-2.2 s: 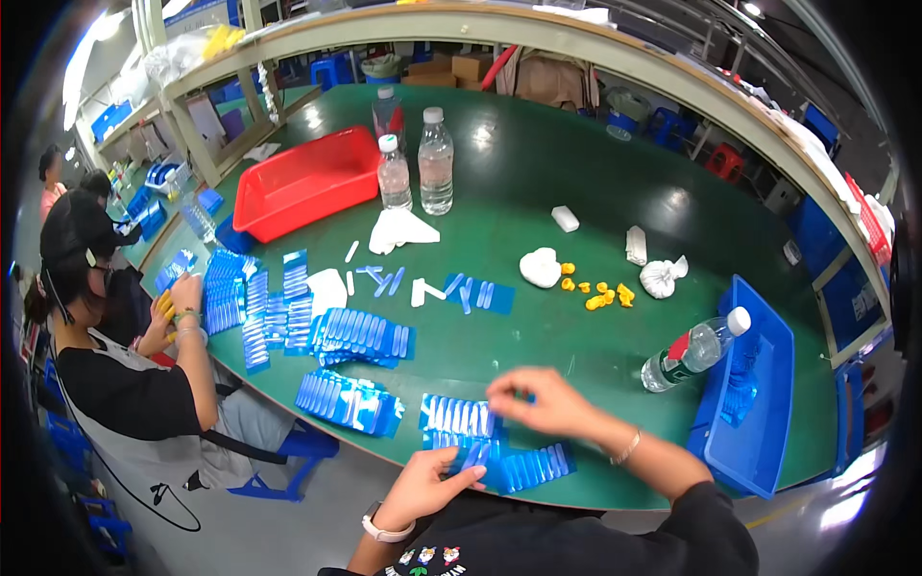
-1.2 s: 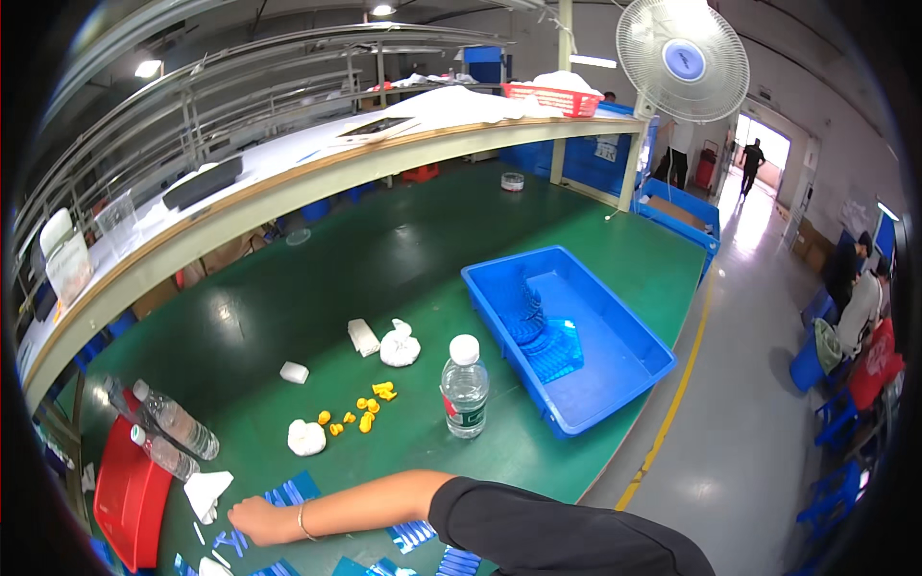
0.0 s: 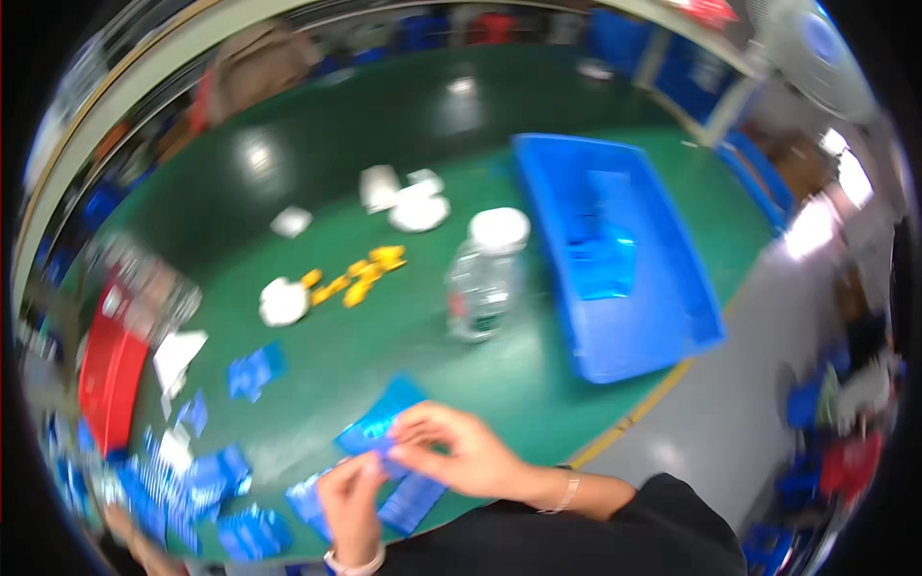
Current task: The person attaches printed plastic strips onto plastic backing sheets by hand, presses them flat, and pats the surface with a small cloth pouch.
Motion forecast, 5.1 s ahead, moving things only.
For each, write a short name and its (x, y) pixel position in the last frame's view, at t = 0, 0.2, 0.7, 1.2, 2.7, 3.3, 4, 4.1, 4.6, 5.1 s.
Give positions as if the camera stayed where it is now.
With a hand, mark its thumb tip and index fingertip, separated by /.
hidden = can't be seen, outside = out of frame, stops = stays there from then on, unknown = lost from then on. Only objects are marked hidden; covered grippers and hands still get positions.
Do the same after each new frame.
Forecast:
blue printed plastic strip: hidden hidden (375, 452) (379, 446) (326, 419) (340, 430) (387, 470) (346, 464) (334, 443) (226, 475)
blue printed plastic strip: hidden hidden hidden hidden (435, 414) (396, 464) (378, 445) (380, 409) (371, 478) (277, 466)
blue printed plastic strip: hidden hidden hidden hidden (518, 334) (470, 330) (415, 323) (407, 322) (421, 506) (255, 348)
blue printed plastic strip: hidden hidden hidden hidden hidden hidden hidden hidden (370, 514) (289, 506)
left hand: (370, 464)/(368, 456) (413, 465)/(410, 462) (395, 467)/(399, 471) (391, 473)/(385, 477) (346, 467)/(340, 428) (351, 463)/(353, 442) (391, 490)/(393, 482) (344, 484)/(353, 457) (337, 472)/(351, 443) (262, 487)/(244, 470)
right hand: (385, 461)/(377, 442) (412, 446)/(406, 425) (413, 453)/(410, 431) (411, 459)/(393, 410) (461, 410)/(452, 392) (421, 499)/(396, 486) (402, 435)/(393, 404) (403, 407)/(400, 369) (413, 495)/(389, 522) (319, 412)/(260, 371)

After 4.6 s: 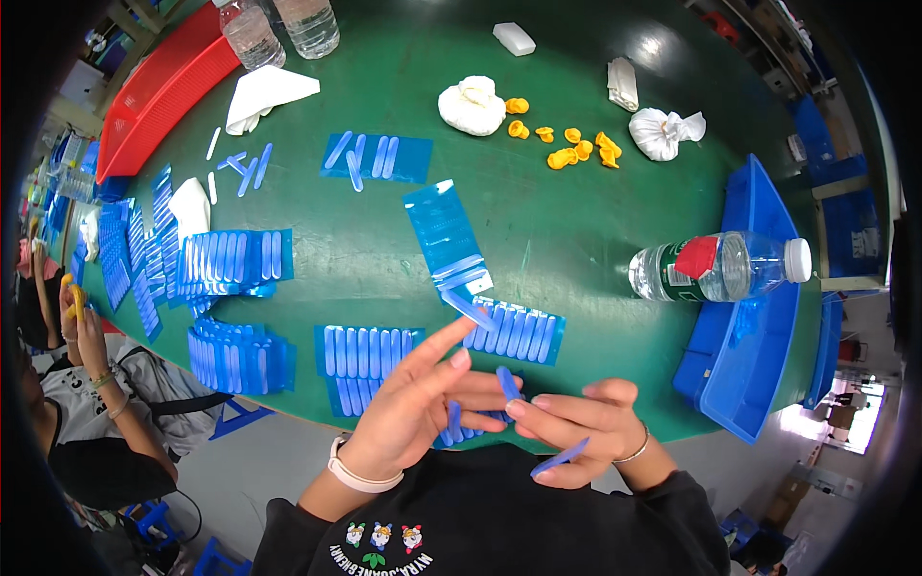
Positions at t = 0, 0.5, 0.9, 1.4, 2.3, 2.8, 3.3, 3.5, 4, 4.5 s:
translucent blue backing sheet: (447, 239) (447, 239) (450, 252) (482, 369) (555, 426) (551, 440) (533, 366) (513, 376) (537, 374) (529, 358)
blue printed plastic strip: (467, 308) (273, 264) (279, 294) (280, 298) (406, 335) (415, 345) (373, 315) (392, 310) (461, 332) (457, 326)
blue printed plastic strip: (509, 389) (362, 292) (367, 324) (366, 289) (535, 358) (547, 372) (678, 327) (618, 319) (610, 306) (602, 297)
blue printed plastic strip: (559, 458) (447, 129) (395, 123) (538, 155) (686, 299) (649, 279) (727, 395) (686, 367) (688, 312) (657, 314)
blue printed plastic strip: (455, 420) (345, 353) (348, 391) (380, 374) hidden hidden hidden hidden (526, 397) (519, 393)
left hand: (460, 352)/(476, 316) (327, 314)/(300, 267) (318, 359)/(297, 291) (378, 392)/(299, 286) (530, 442)/(400, 312) (531, 451)/(415, 324) (491, 391)/(386, 310) (495, 388)/(396, 311) (508, 422)/(459, 326) (510, 420)/(463, 327)
right hand: (525, 426)/(537, 473) (461, 256)/(442, 160) (435, 230)/(394, 147) (514, 317)/(562, 166) (615, 369)/(675, 305) (575, 373)/(640, 289) (567, 434)/(718, 408) (535, 423)/(679, 373) (584, 405)/(691, 323) (568, 409)/(663, 321)

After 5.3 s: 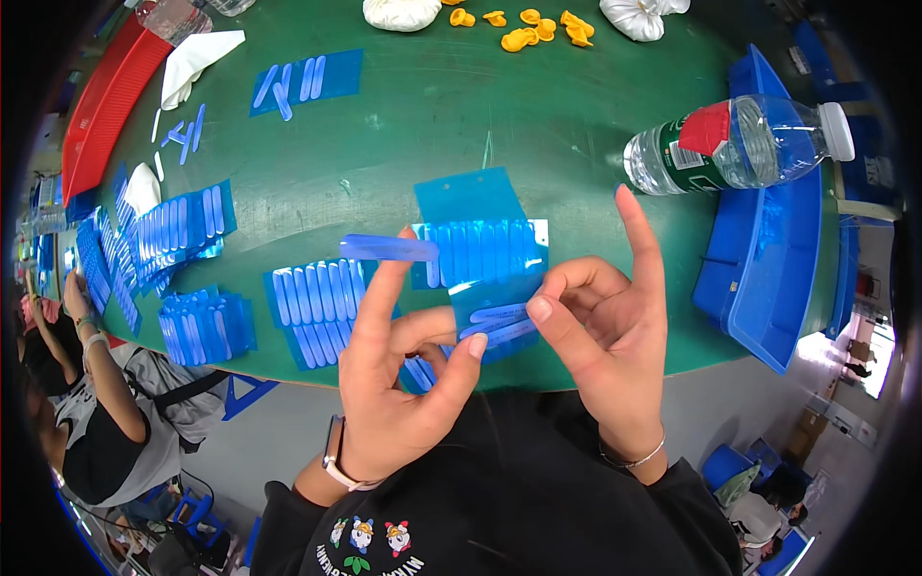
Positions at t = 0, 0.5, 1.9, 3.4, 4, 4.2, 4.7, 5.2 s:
translucent blue backing sheet: (481, 262) (475, 271) (453, 253) (459, 258) (461, 255) (461, 260) stops
blue printed plastic strip: (389, 249) (391, 257) (284, 247) (325, 222) (321, 236) (321, 236) (314, 239) (285, 241)
blue printed plastic strip: (501, 312) (490, 320) (475, 319) (472, 310) (465, 322) (462, 325) (468, 328) (474, 330)
blue printed plastic strip: (624, 184) (601, 187) (536, 253) (558, 273) (473, 303) stops
left hand: (471, 343)/(395, 242) (476, 341)/(399, 244) (433, 323)/(299, 242) (410, 307)/(341, 235) (419, 325)/(329, 242) (421, 329)/(331, 243) (435, 319)/(326, 240) (424, 328)/(298, 241)
right hand: (537, 305)/(615, 196) (525, 313)/(603, 197) (536, 325)/(562, 251) (570, 289)/(549, 226) (498, 310)/(580, 226) (500, 311)/(581, 225) (483, 325)/(588, 241) (524, 303)/(521, 296)

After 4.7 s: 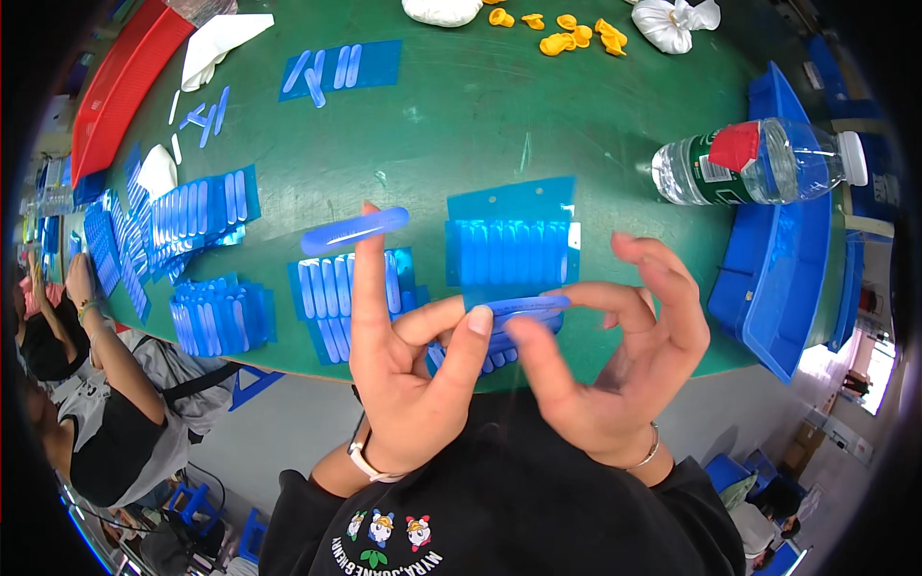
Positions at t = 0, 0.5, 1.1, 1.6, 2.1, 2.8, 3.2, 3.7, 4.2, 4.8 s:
translucent blue backing sheet: (510, 259) (507, 263) (514, 264) (505, 257) (492, 257) (585, 363) (562, 338) (490, 286) (512, 287) (517, 288)
blue printed plastic strip: (354, 230) (327, 231) (315, 246) (318, 241) (333, 214) (476, 262) (636, 210) (623, 255) (592, 343) (625, 357)
blue printed plastic strip: (521, 304) (518, 308) (515, 313) (510, 310) (503, 304) (566, 404) (549, 362) (507, 333) (515, 346) (531, 333)
left hand: (479, 317)/(365, 232) (471, 326)/(337, 232) (476, 332)/(336, 247) (468, 320)/(334, 243) (470, 306)/(340, 216) (536, 390)/(489, 253) (522, 361)/(497, 279) (443, 307)/(456, 329) (468, 314)/(476, 330) (476, 312)/(482, 320)
right hand: (527, 324)/(638, 247) (570, 304)/(566, 297) (548, 302)/(564, 324) (543, 305)/(545, 309) (531, 308)/(531, 306) (527, 271)/(535, 267) (662, 235)/(674, 230) (636, 293)/(660, 270) (604, 370)/(635, 354) (661, 309)/(666, 320)

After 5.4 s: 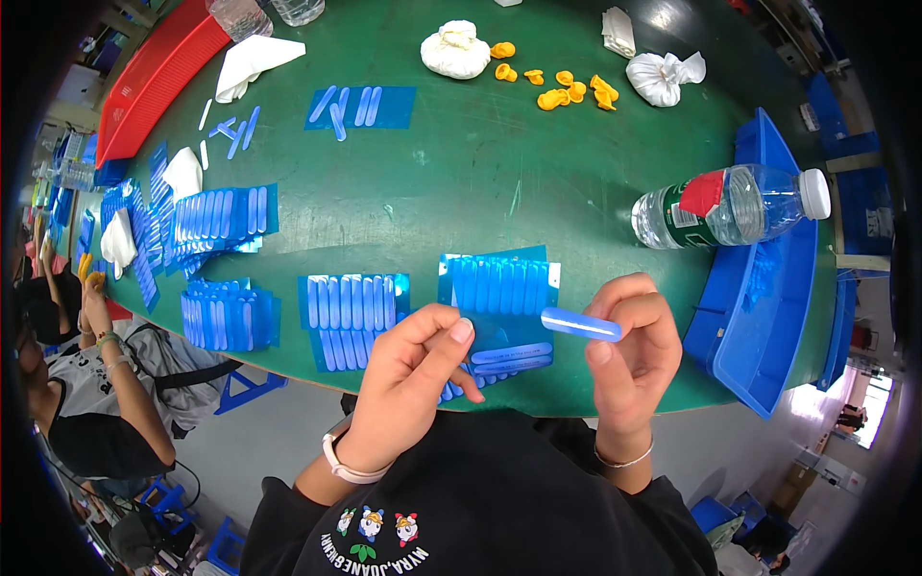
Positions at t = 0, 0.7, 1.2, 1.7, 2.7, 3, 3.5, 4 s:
translucent blue backing sheet: (503, 311) (510, 314) (500, 314) (496, 315) (499, 306) (497, 303) (488, 295) (497, 302)
blue printed plastic strip: (581, 324) (511, 344) (503, 346) (507, 362) (518, 332) (511, 330) (497, 327) (500, 329)
left hand: (461, 328)/(474, 331) (463, 330)/(476, 339) (453, 345)/(471, 342) (452, 334)/(472, 335) (460, 331)/(479, 330) (458, 333)/(480, 328) (472, 345)/(479, 322) (468, 340)/(466, 337)
right hand: (588, 337)/(607, 332) (546, 348)/(599, 368) (531, 351)/(573, 355) (559, 351)/(536, 349) (542, 335)/(558, 311) (530, 332)/(562, 305) (517, 332)/(549, 313) (536, 316)/(537, 316)

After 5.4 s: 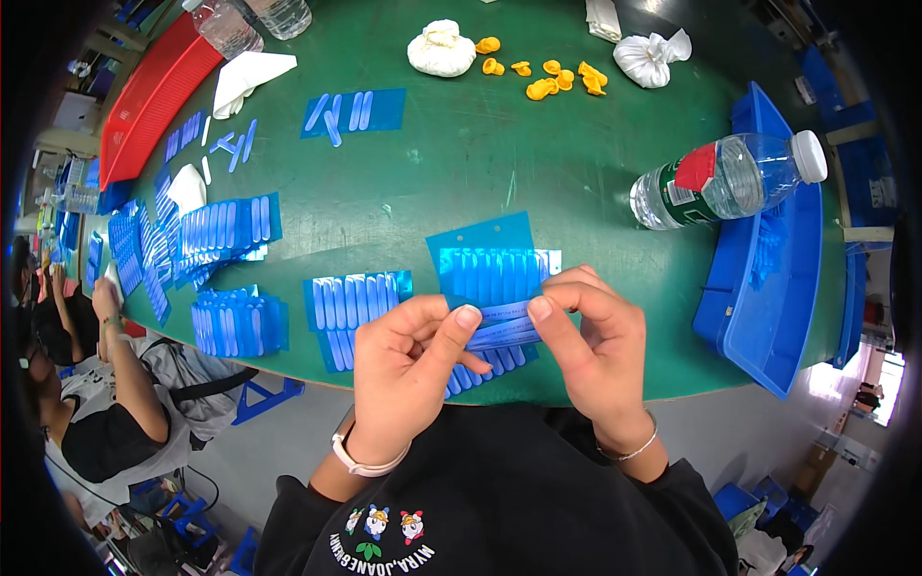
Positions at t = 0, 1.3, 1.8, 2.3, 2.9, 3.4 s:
translucent blue backing sheet: (487, 279) (520, 267) (439, 278) (488, 265) (456, 267) (479, 270)
blue printed plastic strip: (501, 310) (520, 295) hidden hidden (458, 291) (476, 290)
left hand: (471, 315)/(475, 316) (496, 316)/(501, 318) (428, 316)/(431, 312) (446, 298)/(465, 293) (434, 304)/(450, 301) (449, 300)/(459, 291)
right hand: (532, 307)/(535, 314) (562, 287)/(560, 300) (496, 306)/(500, 305) (525, 299)/(520, 291) (497, 286)/(491, 293) (516, 289)/(509, 291)

